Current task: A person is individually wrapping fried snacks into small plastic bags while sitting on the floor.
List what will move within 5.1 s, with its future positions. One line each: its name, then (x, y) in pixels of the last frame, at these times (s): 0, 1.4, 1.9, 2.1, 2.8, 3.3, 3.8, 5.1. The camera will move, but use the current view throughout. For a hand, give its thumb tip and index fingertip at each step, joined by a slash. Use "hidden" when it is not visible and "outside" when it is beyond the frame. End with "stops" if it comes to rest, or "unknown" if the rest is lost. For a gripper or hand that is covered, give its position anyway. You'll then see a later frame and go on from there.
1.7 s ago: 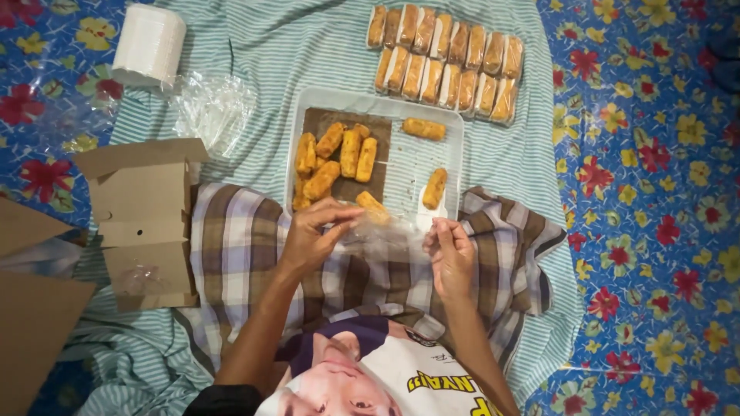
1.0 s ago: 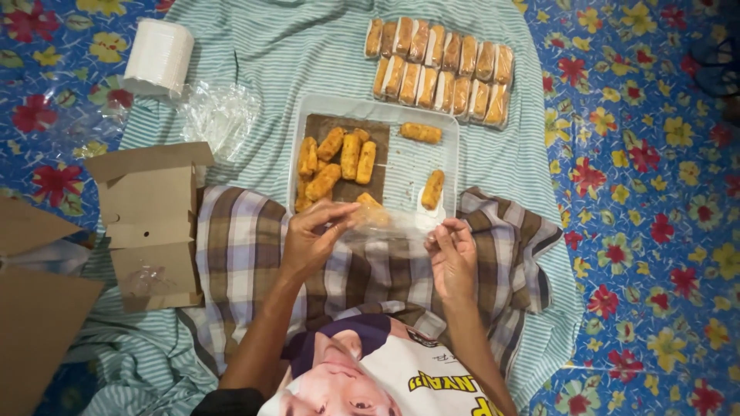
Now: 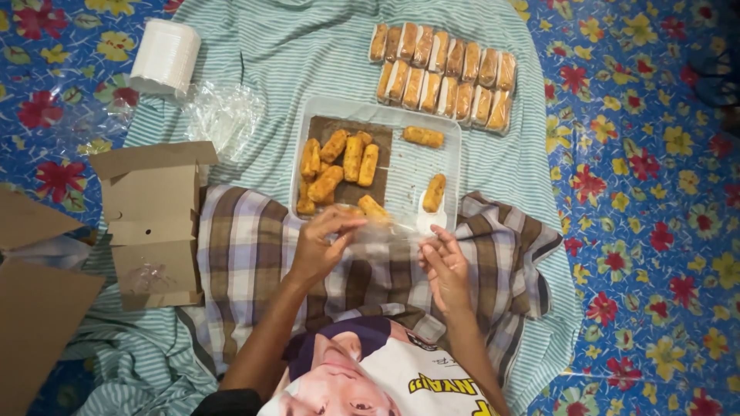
small clear plastic bag: (387, 239) (394, 221) (395, 218) stops
pile of clear plastic bags: (223, 120) (223, 120) (223, 120) (223, 120) (223, 120) (223, 120) (233, 109) (235, 130)
left hand: (361, 229)/(365, 220) (394, 257)/(391, 210) (390, 222)/(373, 179) (392, 212)/(387, 188) (292, 147)/(292, 142) (246, 128)/(230, 116) (207, 116)/(200, 111) (196, 120)/(196, 110)
right hand: (427, 248)/(437, 227) (442, 248)/(459, 224) (482, 247)/(438, 194) (389, 256)/(414, 199) (467, 252)/(493, 232) (468, 249)/(490, 233) stops

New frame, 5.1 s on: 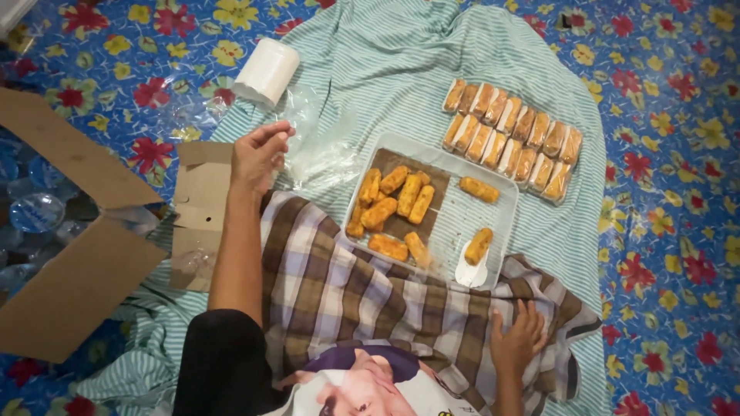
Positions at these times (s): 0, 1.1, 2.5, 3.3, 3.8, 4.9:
flattened small cardboard box: (202, 214) (202, 214) (209, 218) (215, 228) (211, 239) (184, 301)
left hand: (287, 135)/(288, 127) (308, 190)/(305, 182) (244, 221)/(244, 220) (170, 252)/(160, 255) (159, 274)/(161, 279) (157, 303)/(140, 311)
right hand: (497, 314)/(521, 304) (480, 313)/(498, 301) (482, 309)/(496, 300) stops

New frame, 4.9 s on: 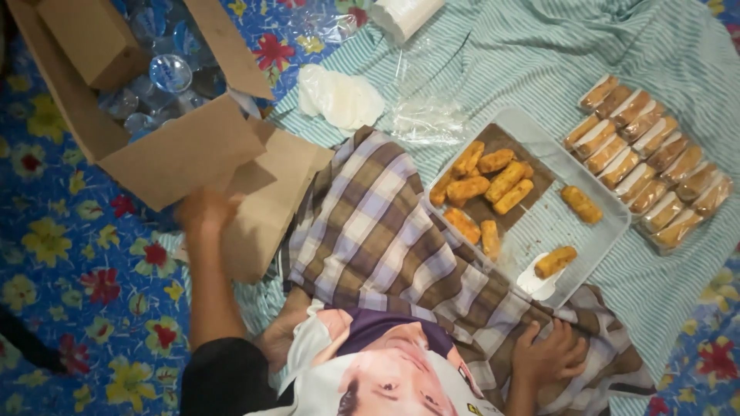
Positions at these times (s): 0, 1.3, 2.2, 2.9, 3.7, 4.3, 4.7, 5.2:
flattened small cardboard box: (264, 202) (249, 197) stops
white oval paper liner: hidden (350, 104) (445, 173) (499, 292) (545, 312) (570, 319) (570, 313) (572, 311)
left hand: (244, 194)/(227, 195) (333, 113)/(334, 103) (430, 167)/(428, 159) (486, 285)/(492, 271) (526, 272)/(534, 266) (414, 174)/(411, 167) (387, 161)/(382, 157) (385, 160)/(380, 157)
right hand: (539, 325)/(557, 322) (541, 324)/(560, 323) (534, 311)/(555, 302) (510, 289)/(513, 278) (574, 312)/(560, 297) (612, 339)/(588, 303) (615, 333)/(580, 294) (619, 334)/(578, 292)

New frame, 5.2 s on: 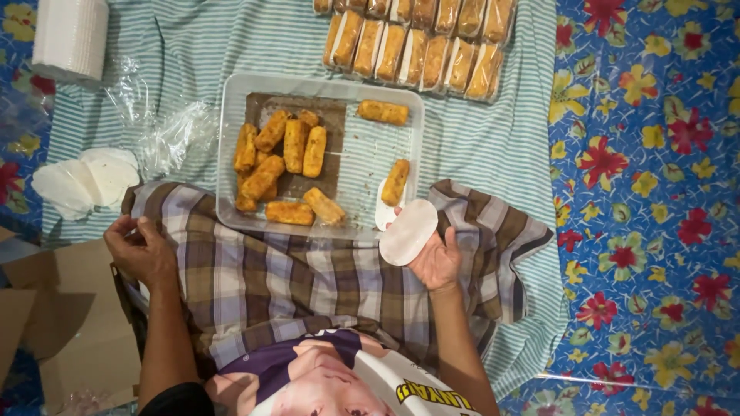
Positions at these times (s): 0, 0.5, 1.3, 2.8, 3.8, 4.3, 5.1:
white oval paper liner: (408, 232) (409, 233) (411, 233) (411, 232) (321, 168) (310, 173) (309, 174)
left hand: (139, 220)/(131, 221) (141, 221)/(132, 221) (142, 223)/(133, 222) (261, 163)/(257, 150) (308, 169)/(304, 166) (297, 175)/(292, 172) (297, 176)/(294, 173)
right hand: (453, 229)/(411, 205) (454, 229)/(412, 206) (456, 230)/(413, 206) (458, 228)/(422, 203) (387, 136)/(385, 112) (380, 137)/(384, 107) (377, 138)/(371, 112)

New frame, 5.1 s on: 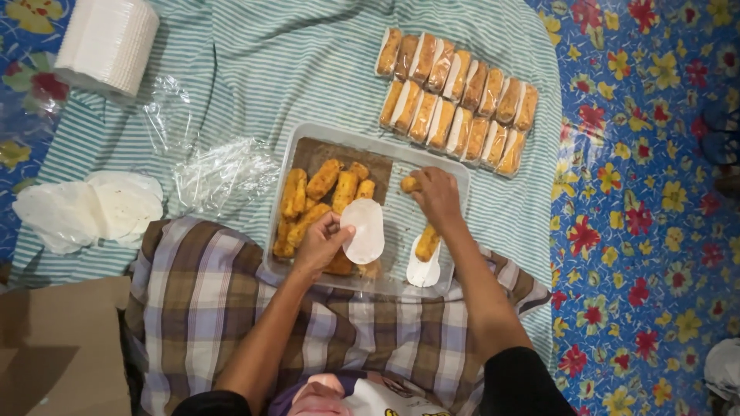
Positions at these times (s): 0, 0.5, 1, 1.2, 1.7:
white oval paper liner: (362, 230) (362, 228) (383, 240) (384, 257) (380, 295)
golden fried snack roll: (417, 183) (427, 181) (419, 238) (402, 264) (381, 288)
left hand: (349, 231)/(345, 227) (348, 229)/(345, 224) (369, 237)/(363, 233) (377, 254)/(370, 250) (371, 288)/(375, 277)
right hand: (414, 196)/(415, 173) (423, 176)/(431, 164) (421, 229)/(418, 218) (400, 257)/(403, 242) (383, 284)/(388, 272)

